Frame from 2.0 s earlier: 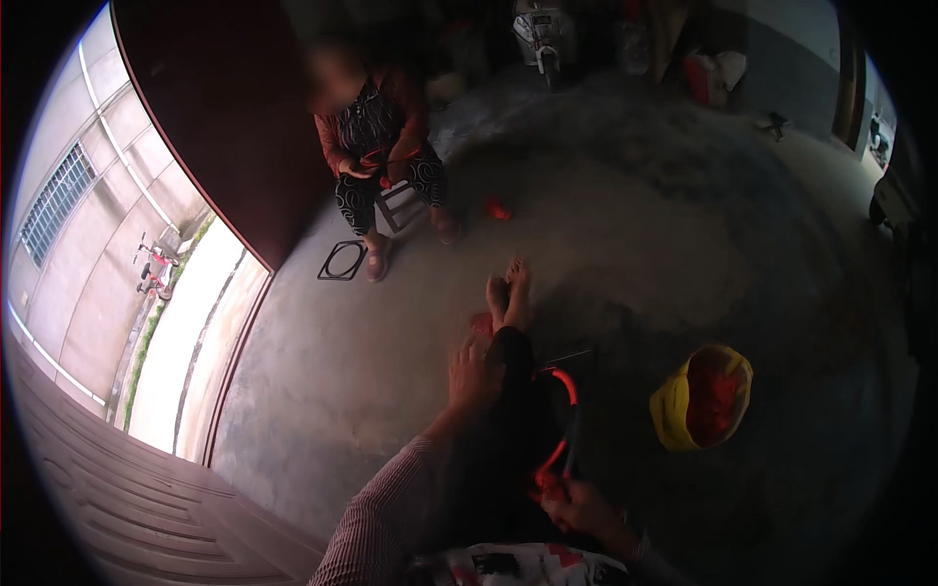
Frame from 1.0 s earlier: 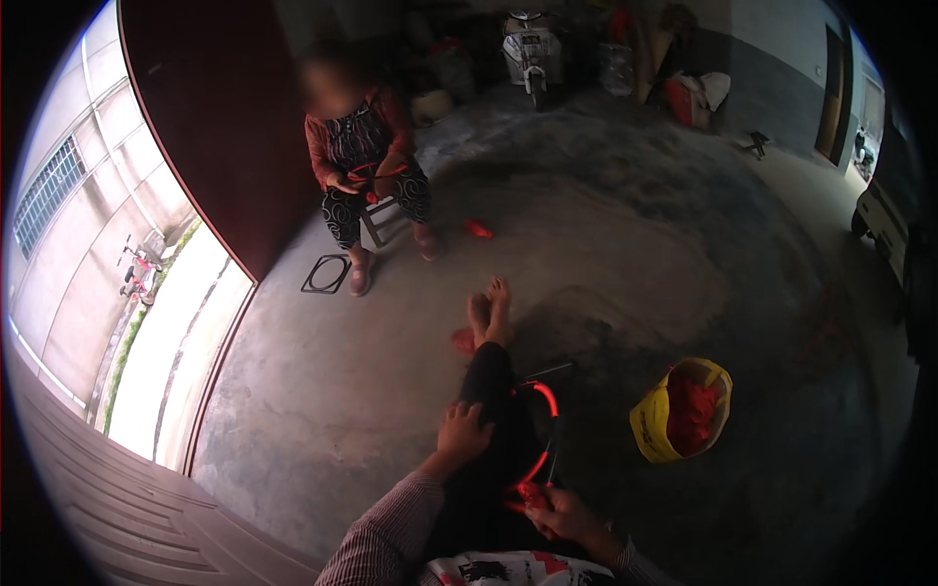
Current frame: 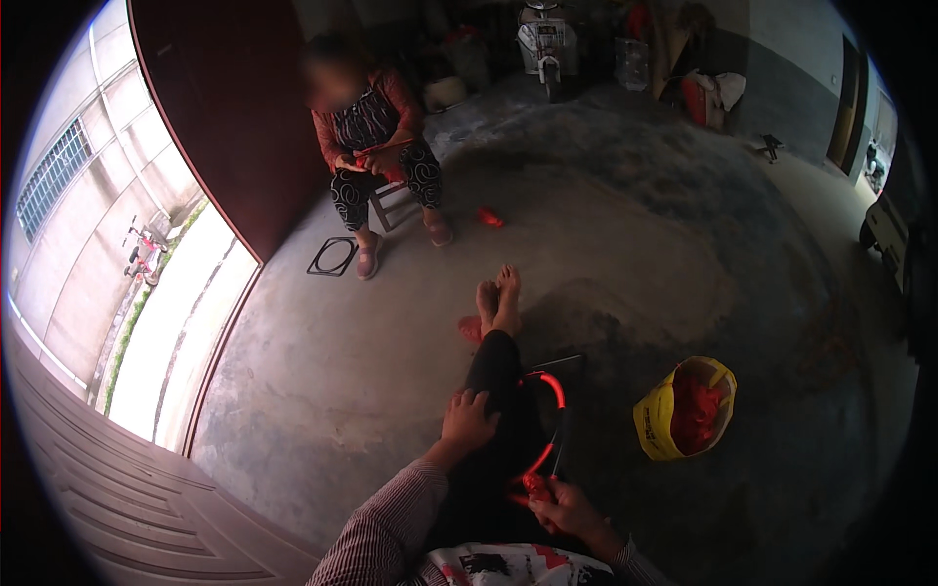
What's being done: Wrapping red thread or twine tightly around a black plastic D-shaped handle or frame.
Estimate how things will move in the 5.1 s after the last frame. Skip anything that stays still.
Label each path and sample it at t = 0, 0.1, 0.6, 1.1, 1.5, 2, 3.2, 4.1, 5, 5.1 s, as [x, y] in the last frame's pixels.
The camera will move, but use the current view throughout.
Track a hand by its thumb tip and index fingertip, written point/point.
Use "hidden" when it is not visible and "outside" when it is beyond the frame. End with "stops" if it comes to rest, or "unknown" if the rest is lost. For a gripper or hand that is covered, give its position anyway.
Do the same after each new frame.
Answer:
bundle of red cord: [538, 489] [537, 489] [538, 488] [537, 487] [539, 490] [540, 491] [540, 490] [541, 488] [561, 476] [558, 475]
left hand: [496, 416]/[484, 392] [496, 416]/[483, 392] [496, 415]/[484, 392] [496, 414]/[484, 390] [497, 416]/[485, 392] [498, 418]/[485, 395] [498, 416]/[484, 392] [490, 394]/[476, 372] [536, 453]/[528, 456] [539, 456]/[529, 459]
right hand: [531, 502]/[527, 496] [532, 503]/[528, 497] [532, 501]/[527, 494] [532, 501]/[527, 495] [532, 502]/[527, 494] [532, 503]/[527, 495] [533, 503]/[528, 496] [535, 501]/[528, 487] [570, 483]/[567, 469] [562, 483]/[559, 469]

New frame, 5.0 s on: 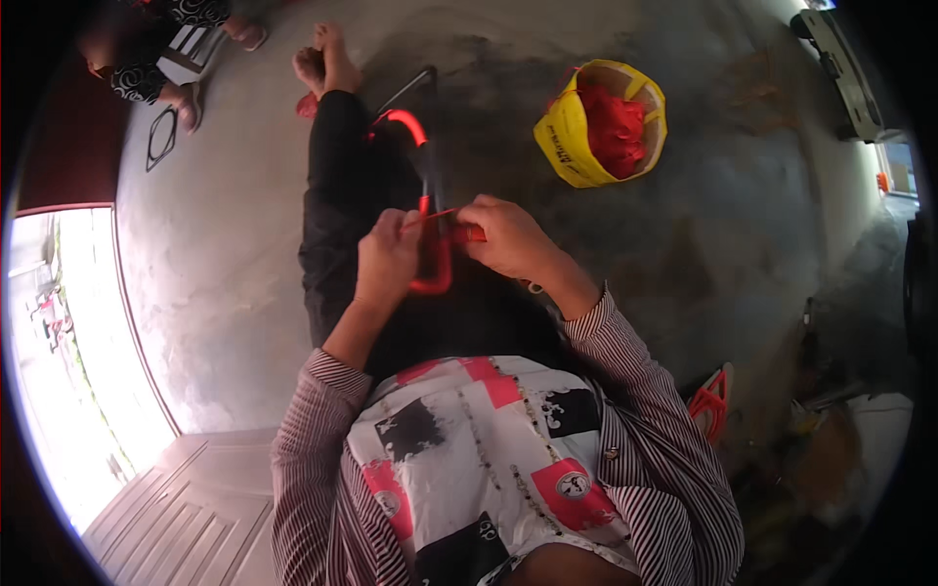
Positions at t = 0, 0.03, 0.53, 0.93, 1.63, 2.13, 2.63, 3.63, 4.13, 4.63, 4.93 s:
bundle of red cord: [466, 233] [463, 233] [466, 223] [591, 245] [566, 253] [449, 232] [470, 221] [513, 248] [547, 275] [463, 225] [470, 209]
black frame partly wrapped in red cord: [428, 179] [432, 177] [434, 174] [441, 172] [442, 173] [425, 160] [445, 174] [447, 175] [436, 174] stops
left hand: [422, 213]/[416, 220] [426, 216]/[418, 224] [431, 195]/[435, 217] [434, 213]/[443, 224] [440, 224]/[462, 226] [443, 231]/[449, 205] [438, 236]/[435, 219] [447, 230]/[453, 205] [463, 226]/[452, 199] [420, 212]/[410, 222] [434, 202]/[436, 213]
right hand: [482, 239]/[470, 221] [471, 242]/[460, 224] [485, 229]/[479, 193] [601, 183]/[590, 189] [564, 230]/[561, 238] [498, 257]/[460, 262] [464, 237]/[464, 214] [484, 238]/[485, 226] [563, 281]/[539, 256] [458, 235]/[451, 206] [491, 217]/[484, 202]

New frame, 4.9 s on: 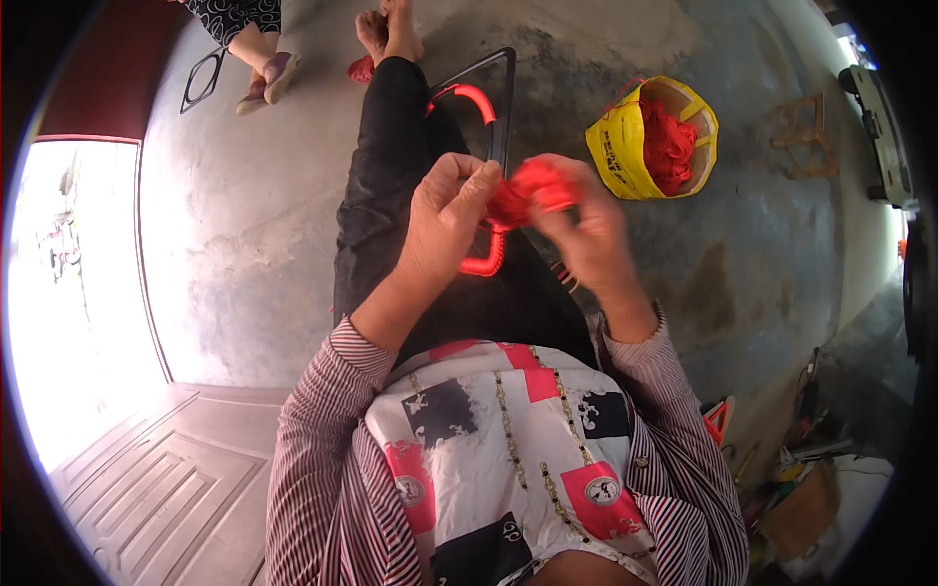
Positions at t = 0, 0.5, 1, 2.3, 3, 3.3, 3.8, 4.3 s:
bundle of red cord: [531, 192] [770, 292] [523, 259] [592, 212] [550, 219] [597, 279] [600, 247] [497, 196]
black frame partly wrapped in red cord: [497, 149] [488, 148] [472, 175] [504, 149] stops
left hand: [492, 179]/[491, 190] [487, 197]/[489, 177] [522, 266]/[527, 243] [482, 196]/[481, 169] [487, 214]/[498, 187] [491, 203]/[500, 186] [498, 189]/[491, 177] [480, 164]/[477, 185]
right hand: [551, 204]/[545, 187] [803, 277]/[787, 271] [537, 234]/[505, 232] [622, 227]/[624, 212] [536, 208]/[535, 194] [573, 273]/[589, 267] [594, 260]/[581, 237] [520, 214]/[523, 175]

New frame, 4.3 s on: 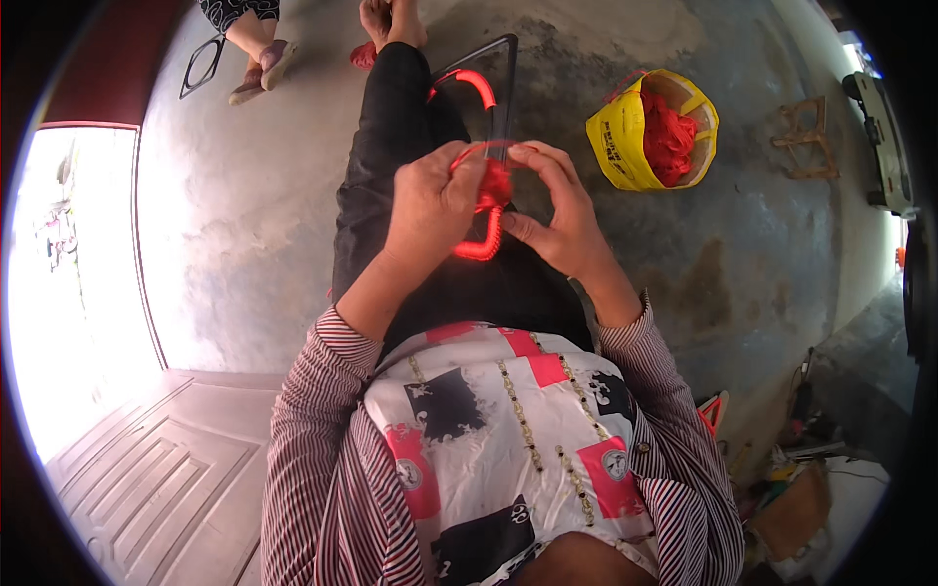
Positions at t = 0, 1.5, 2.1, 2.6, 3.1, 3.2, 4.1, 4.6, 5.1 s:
bundle of red cord: [492, 185] [630, 221] [652, 238] [459, 162] [580, 189] [651, 222] [582, 245] [507, 206] [712, 201]
left hand: [475, 153]/[472, 174] [482, 164]/[496, 170] [475, 179]/[471, 165] [440, 160]/[453, 138] [468, 180]/[468, 155] [478, 192]/[486, 172] [480, 188]/[480, 169] [471, 179]/[458, 193] [490, 150]/[490, 160]
right hand: [514, 203]/[518, 164] [620, 201]/[619, 206] [663, 212]/[639, 207] [546, 186]/[522, 179] [612, 201]/[614, 184] [698, 231]/[695, 206] [565, 243]/[565, 227] [512, 210]/[502, 193] [729, 190]/[706, 179]

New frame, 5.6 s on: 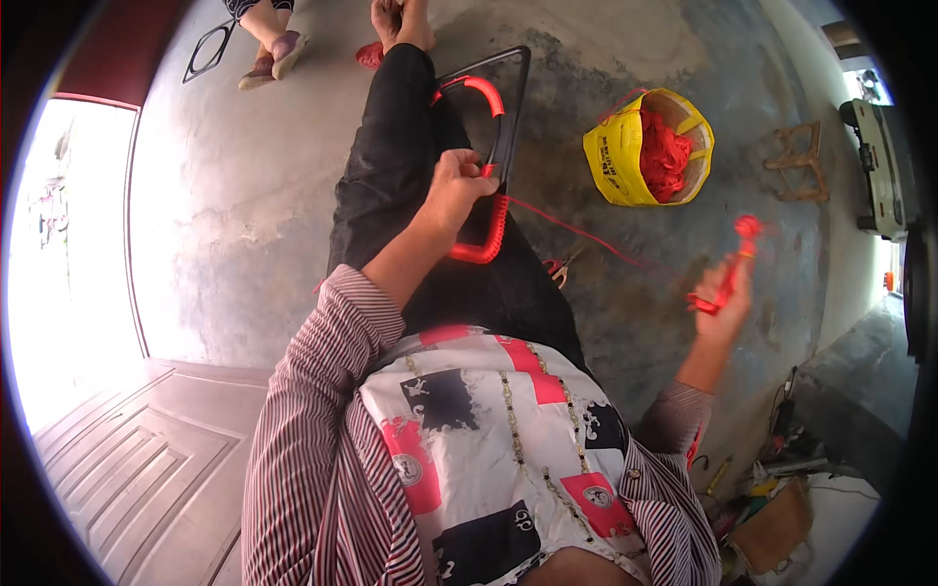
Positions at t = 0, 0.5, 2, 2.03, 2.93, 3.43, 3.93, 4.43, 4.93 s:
bundle of red cord: [728, 271] [471, 166] [575, 235] [585, 234] [524, 166] [747, 284] [511, 202] [517, 188] [722, 257]
black frame partly wrapped in red cord: [504, 148] [510, 149] [505, 150] [505, 149] [508, 133] [500, 148] [511, 118] [505, 149] [502, 148]
left hand: [489, 185]/[480, 160] [464, 159]/[463, 131] [490, 193]/[492, 177] [489, 193]/[489, 175] [502, 142]/[492, 155] [496, 178]/[493, 167] [513, 205]/[522, 183] [486, 204]/[483, 182] [490, 191]/[500, 183]
right hand: [744, 263]/[727, 254] [563, 203]/[537, 203] [556, 241]/[560, 228] [567, 241]/[571, 229] [536, 190]/[540, 159] [768, 273]/[748, 257] [548, 230]/[521, 229] [508, 208]/[508, 192] [750, 220]/[739, 206]

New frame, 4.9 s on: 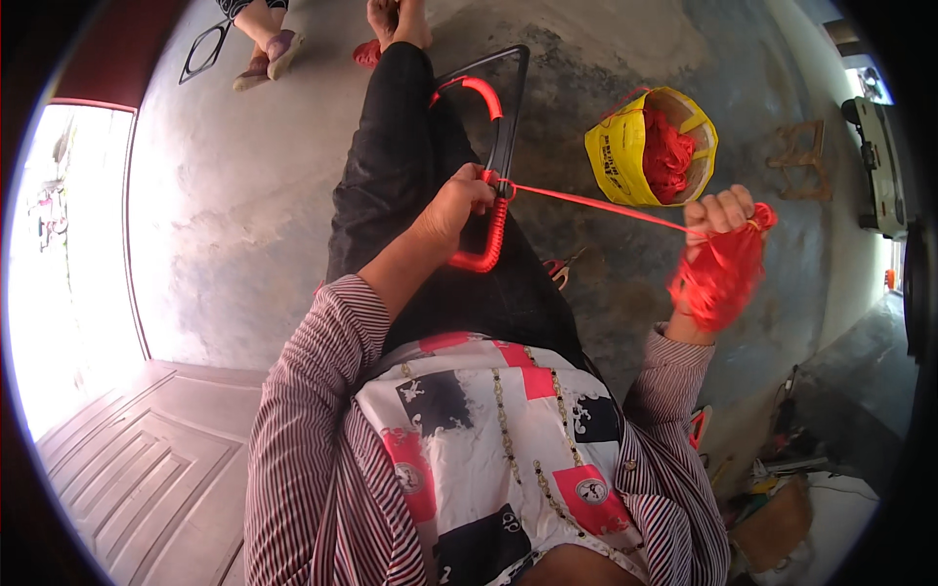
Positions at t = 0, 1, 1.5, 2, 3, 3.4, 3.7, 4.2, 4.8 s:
bundle of red cord: [725, 264] [523, 208] [547, 240] [777, 273] [643, 187] [696, 300] [734, 289] [501, 186] [520, 190]
left hand: [489, 194]/[499, 186] [492, 180]/[496, 181] [493, 178]/[493, 176] [533, 200]/[526, 196] [490, 159]/[487, 156] [489, 186]/[495, 173] [495, 182]/[495, 172] [500, 174]/[516, 160] [470, 184]/[468, 154]
right hand: [754, 227]/[743, 211] [493, 189]/[492, 202] [522, 231]/[520, 224] [837, 269]/[835, 222] [691, 194]/[670, 165] [725, 278]/[702, 268] [760, 277]/[748, 267] [547, 232]/[523, 236] [554, 197]/[556, 186]

